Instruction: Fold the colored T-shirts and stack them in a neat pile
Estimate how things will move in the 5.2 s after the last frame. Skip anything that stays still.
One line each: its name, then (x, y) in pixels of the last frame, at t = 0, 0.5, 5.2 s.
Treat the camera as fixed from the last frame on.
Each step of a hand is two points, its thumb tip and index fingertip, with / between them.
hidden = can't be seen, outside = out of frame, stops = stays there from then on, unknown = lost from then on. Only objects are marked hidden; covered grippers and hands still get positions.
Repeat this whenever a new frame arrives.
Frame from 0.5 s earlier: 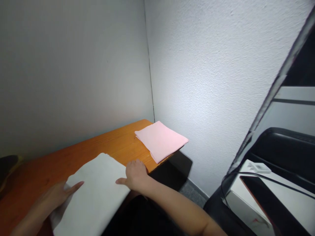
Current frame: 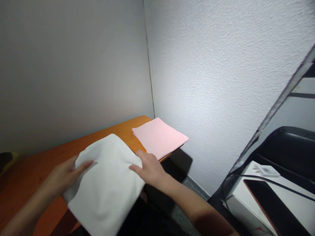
white T-shirt: (106, 180) (156, 128) (161, 139)
black T-shirt with heart print: (4, 159) hidden (98, 186)
left hand: (91, 160)/(88, 162) (142, 113)/(134, 110) unknown
right hand: (130, 167)/(135, 160) (171, 123)/(175, 119) (117, 163)/(126, 164)

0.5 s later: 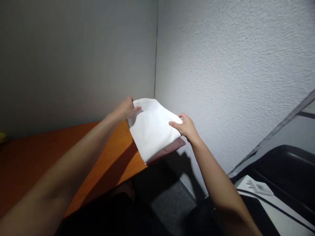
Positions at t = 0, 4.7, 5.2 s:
white T-shirt: (154, 128) (157, 140) (157, 140)
right hand: (170, 125)/(175, 121) (107, 159)/(116, 162) (101, 160)/(109, 159)

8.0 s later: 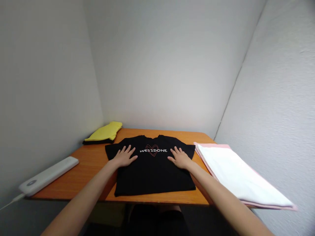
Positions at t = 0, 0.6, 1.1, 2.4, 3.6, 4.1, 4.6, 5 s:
black T-shirt with heart print: (153, 164) (156, 174) (156, 174) (156, 170) (150, 182) stops
left hand: (137, 157)/(135, 149) (151, 147)/(149, 142) (151, 146)/(149, 141) (198, 198)/(197, 199) (133, 220)/(139, 203) (124, 213)/(122, 212) (126, 210)/(123, 213) (132, 211)/(128, 213)
right hand: (169, 158)/(171, 150) (162, 148)/(163, 143) (162, 148)/(164, 142) (179, 142)/(181, 144) (144, 138)/(145, 134) (145, 143)/(149, 144) (129, 137)/(131, 140) (146, 150)/(150, 144)

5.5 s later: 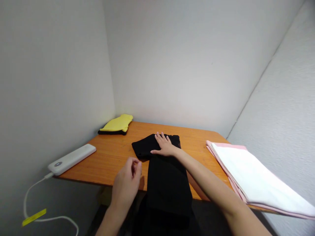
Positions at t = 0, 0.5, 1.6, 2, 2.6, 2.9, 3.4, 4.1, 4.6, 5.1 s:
black T-shirt with heart print: (167, 173) (165, 171) (168, 168) (168, 168) (170, 173) (170, 173) (170, 173) (171, 183) (174, 170) (168, 166)
left hand: (140, 163)/(139, 166) (141, 144)/(137, 144) (161, 135)/(158, 138) (164, 140)/(162, 143) (165, 153)/(169, 149) (164, 151)/(168, 145) (147, 165)/(158, 165) (146, 191)/(158, 189) (157, 175)/(157, 180) (157, 161)/(150, 167)
right hand: (151, 152)/(156, 135) (148, 156)/(154, 137) (148, 165)/(152, 153) (138, 197)/(151, 162) (139, 220)/(146, 171) outside/(148, 189) (194, 201)/(180, 181) (199, 211)/(186, 199) (193, 177)/(191, 184) (182, 167)/(188, 169)

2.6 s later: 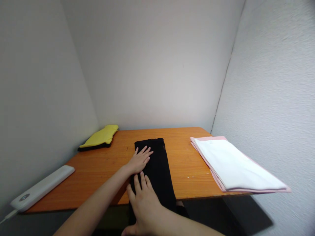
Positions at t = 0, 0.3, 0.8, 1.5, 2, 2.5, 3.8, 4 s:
black T-shirt with heart print: (155, 174) (155, 174) (155, 174) (155, 189) (155, 176) (152, 172) (183, 177) (222, 155)
left hand: (150, 158)/(154, 153) (148, 157)/(151, 150) (129, 175)/(141, 173) (129, 204)/(142, 199) (137, 185)/(138, 190) (140, 170)/(133, 177) (174, 160)/(167, 166) (209, 140)/(201, 146)
right hand: outside/(128, 183) outside/(126, 203) (179, 203)/(163, 185) (183, 212)/(169, 202) (173, 178)/(173, 185) (166, 170)/(173, 170) (194, 160)/(199, 160) (234, 138)/(240, 140)

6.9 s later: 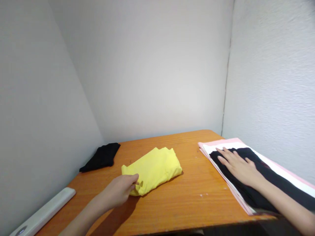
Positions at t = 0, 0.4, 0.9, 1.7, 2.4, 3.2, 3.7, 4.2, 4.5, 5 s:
yellow T-shirt: (154, 170) (141, 196) (138, 195) (149, 200) (163, 184) (163, 191) stops
left hand: (133, 187)/(133, 191) (173, 184)/(164, 188) (154, 192)/(148, 201) (99, 201)/(103, 195) unknown

